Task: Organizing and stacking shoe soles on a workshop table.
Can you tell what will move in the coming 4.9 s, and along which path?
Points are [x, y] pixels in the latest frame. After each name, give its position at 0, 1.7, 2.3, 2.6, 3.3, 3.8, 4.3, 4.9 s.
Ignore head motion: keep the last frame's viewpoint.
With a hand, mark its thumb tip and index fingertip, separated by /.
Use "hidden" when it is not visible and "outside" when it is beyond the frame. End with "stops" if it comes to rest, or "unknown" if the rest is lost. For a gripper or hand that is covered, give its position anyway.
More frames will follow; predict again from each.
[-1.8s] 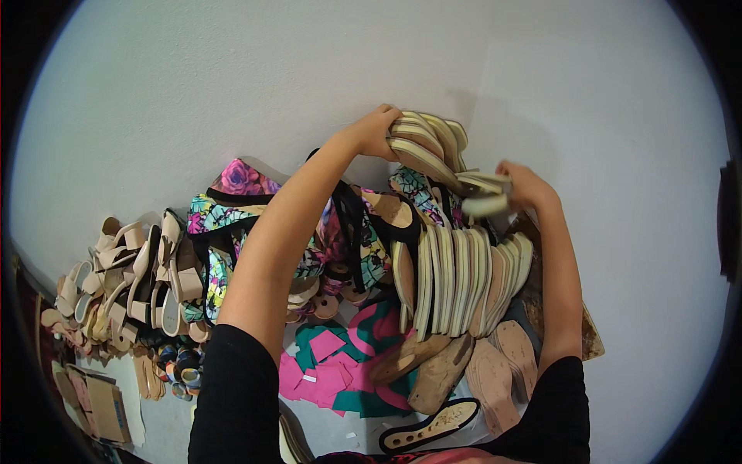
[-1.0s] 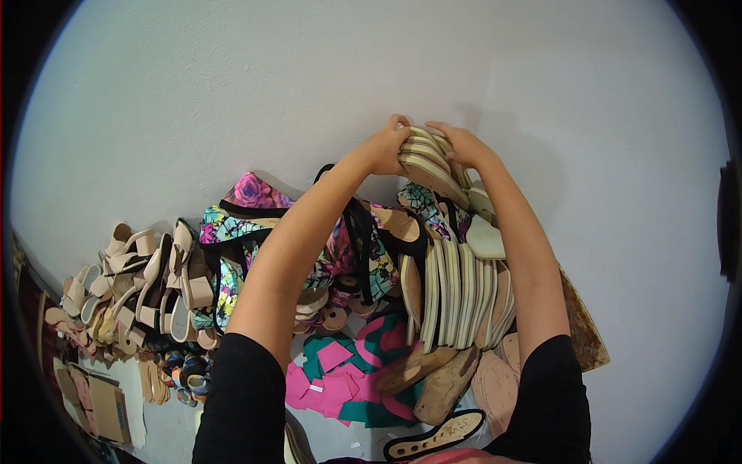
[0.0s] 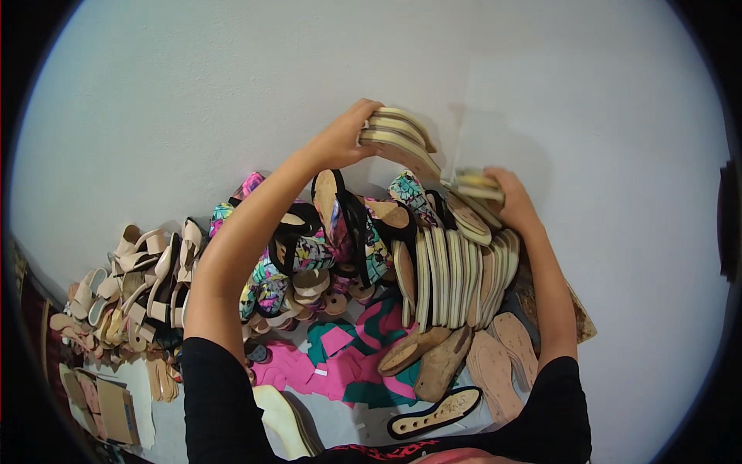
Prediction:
stack of cream and tan soles: [403, 144] [256, 435] [253, 433] [275, 425] [335, 422] [302, 428] [300, 432] [299, 434]
cream shoe sole: hidden hidden [194, 439] [218, 452] [224, 446] [215, 441] stops
left hand: [378, 150]/[387, 111] [245, 445]/[226, 404] [237, 438]/[231, 407] [239, 424]/[245, 407] [258, 433]/[226, 416] [240, 430]/[213, 421] [247, 435]/[207, 411] [246, 435]/[208, 413]
right hand: [492, 201]/[489, 176] [249, 452]/[256, 415] [243, 459]/[250, 417] [263, 446]/[271, 414] [323, 431]/[329, 411] [291, 438]/[299, 418] [290, 441]/[298, 425] [288, 441]/[295, 426]

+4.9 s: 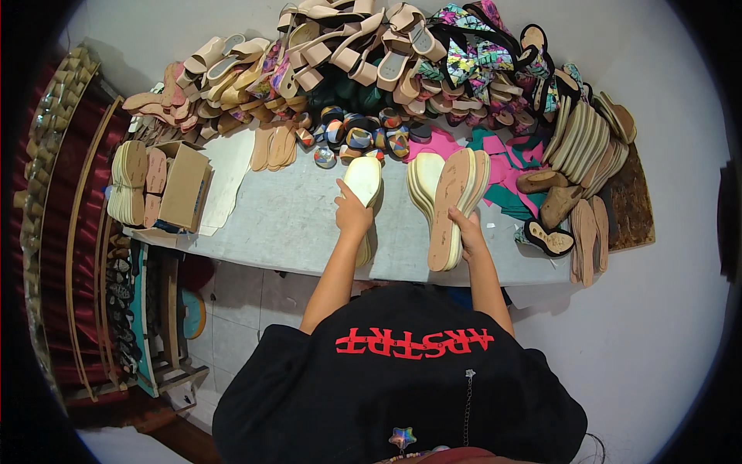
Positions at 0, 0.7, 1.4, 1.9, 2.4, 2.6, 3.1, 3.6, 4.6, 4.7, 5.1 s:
stack of cream and tan soles: [457, 206] [459, 209] [480, 207] [504, 219] [501, 216] [491, 213] [466, 200] [457, 204] hidden hidden hidden
cream shoe sole: hidden hidden [414, 204] [437, 200] [438, 199] [438, 199] [436, 194] [433, 188] hidden hidden hidden
cream shoe sole: hidden hidden hidden hidden hidden hidden [433, 199] [360, 204] stops
cream shoe sole: hidden hidden hidden hidden hidden hidden hidden hidden [428, 201] [431, 203] [447, 204]
cream shoe sole: hidden hidden hidden hidden hidden hidden hidden hidden [456, 197] [473, 197] [510, 213]
left hand: [368, 212]/[336, 181] [366, 214]/[334, 185] [423, 204]/[420, 196] [437, 203]/[429, 194] [437, 204]/[421, 194] [434, 202]/[419, 192] [420, 195]/[415, 193] [348, 197]/[343, 196] [430, 201]/[427, 196] [429, 198]/[425, 194] [435, 197]/[428, 187]
right hand: [449, 208]/[449, 202] [454, 212]/[450, 205] [466, 209]/[473, 200] [495, 218]/[495, 214] [492, 215]/[491, 211] [484, 216]/[482, 209] [452, 207]/[457, 196] [450, 210]/[452, 200] [431, 220]/[454, 194] [449, 215]/[467, 197] [491, 219]/[500, 213]

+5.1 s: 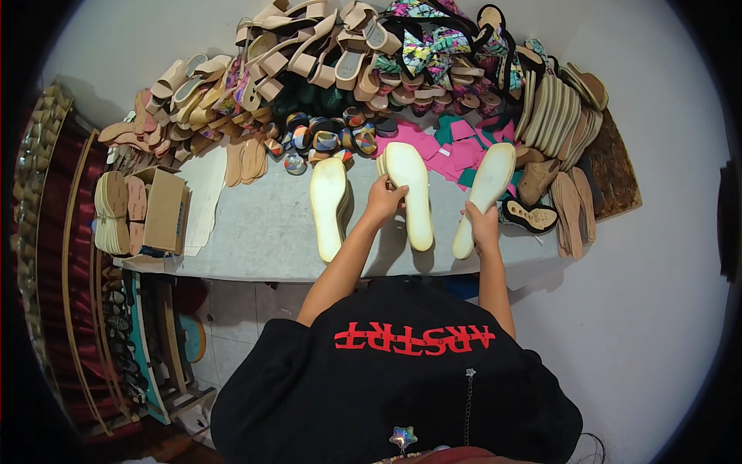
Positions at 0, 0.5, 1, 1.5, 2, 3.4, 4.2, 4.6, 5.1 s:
cream shoe sole: [412, 193] [414, 191] [382, 184] stops
cream shoe sole: [485, 195] [487, 198] [409, 194] [329, 205] [330, 206] [335, 207] stops
left hand: [406, 189]/[399, 180] [407, 188]/[385, 173] [395, 192]/[394, 191] [322, 198]/[320, 195] [322, 200]/[311, 195] [313, 217]/[325, 205] [353, 270]/[326, 238] [358, 278]/[329, 238] [356, 277]/[332, 238]
right hand: [466, 204]/[475, 197] [472, 205]/[474, 201] [410, 199]/[406, 193] [343, 227]/[345, 209] [347, 224]/[350, 212] [353, 200]/[336, 203] [311, 156]/[327, 164] [311, 165]/[331, 169] [313, 169]/[325, 162]

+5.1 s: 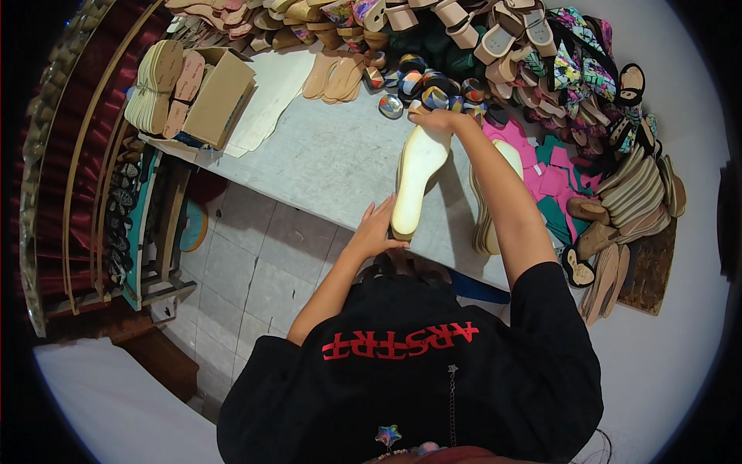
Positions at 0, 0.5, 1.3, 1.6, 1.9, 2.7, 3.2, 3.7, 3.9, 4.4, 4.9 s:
cream shoe sole: [509, 160] [509, 160] [509, 160] [498, 195] [484, 191] [481, 191] [481, 191] [482, 193] [484, 195] stops
left hand: [408, 249]/[400, 199] [409, 247]/[398, 196] [408, 171]/[396, 136] [482, 167]/[484, 161] [467, 152]/[477, 155] [463, 161]/[479, 163] [454, 186]/[459, 177] [438, 194]/[453, 183] [441, 202]/[455, 189] [449, 208]/[459, 195] [478, 254]/[461, 216]
right hand: [409, 120]/[419, 116] [409, 122]/[415, 113] [520, 131]/[510, 130] [537, 184]/[523, 177] [522, 173]/[502, 161] [514, 184]/[497, 167] [512, 210]/[496, 191] [516, 233]/[498, 207] [512, 238]/[494, 213] [506, 229]/[491, 210] [510, 122]/[492, 138]

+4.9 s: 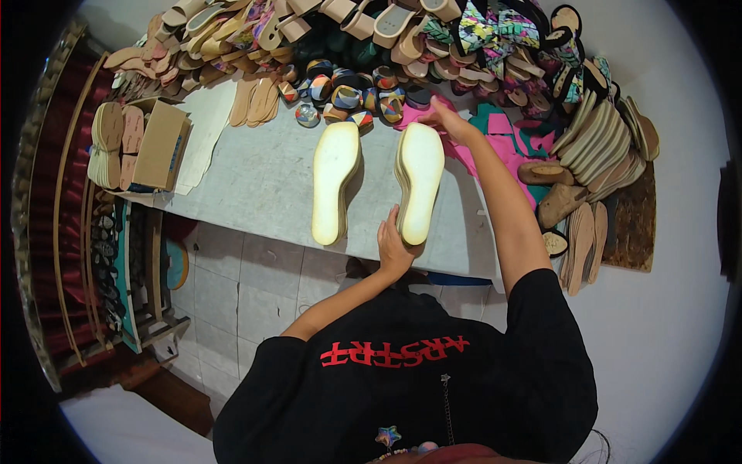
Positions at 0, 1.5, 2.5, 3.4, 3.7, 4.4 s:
cream shoe sole: [421, 181] [421, 180] [435, 161] stops
left hand: [424, 243]/[395, 208] [407, 246]/[389, 208] [399, 263]/[390, 210] [609, 183]/[608, 162] [619, 169]/[616, 152] [623, 122]/[632, 120]
right hand: [432, 99]/[420, 120] [401, 102]/[399, 111] [419, 98]/[418, 105] [626, 152]/[655, 144] [628, 148]/[644, 138] [633, 150]/[640, 149]

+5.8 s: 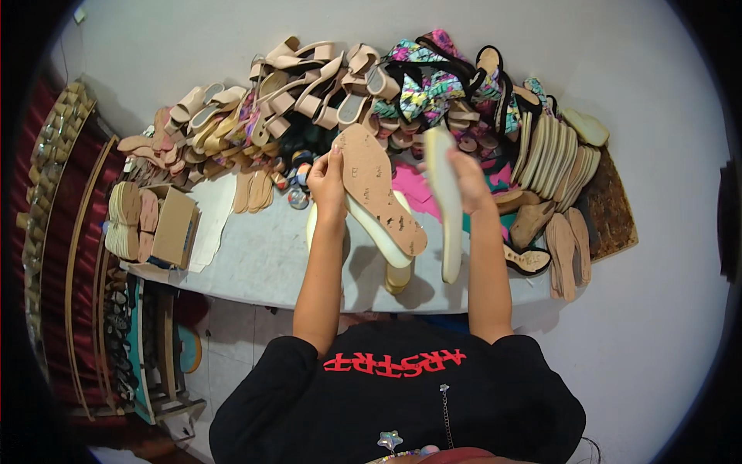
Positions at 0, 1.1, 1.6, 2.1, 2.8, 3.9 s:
cream shoe sole: [445, 200] [419, 223] [404, 228] [403, 227] [396, 228] hidden
tan-backed cream sole: [377, 189] [318, 217] [317, 225] [319, 227] [327, 231] [385, 217]
cream shoe sole: [373, 226] [307, 226] [306, 234] [308, 235] stops
left hand: [333, 149]/[340, 153] [298, 207]/[322, 197] [303, 219]/[322, 210] [304, 219]/[324, 213] [317, 223]/[333, 217] [310, 225]/[301, 222]
right hand: [451, 150]/[436, 157] [419, 192]/[425, 187] [410, 201]/[420, 198] [398, 237]/[425, 218] [395, 239]/[416, 220] [400, 223]/[392, 210]

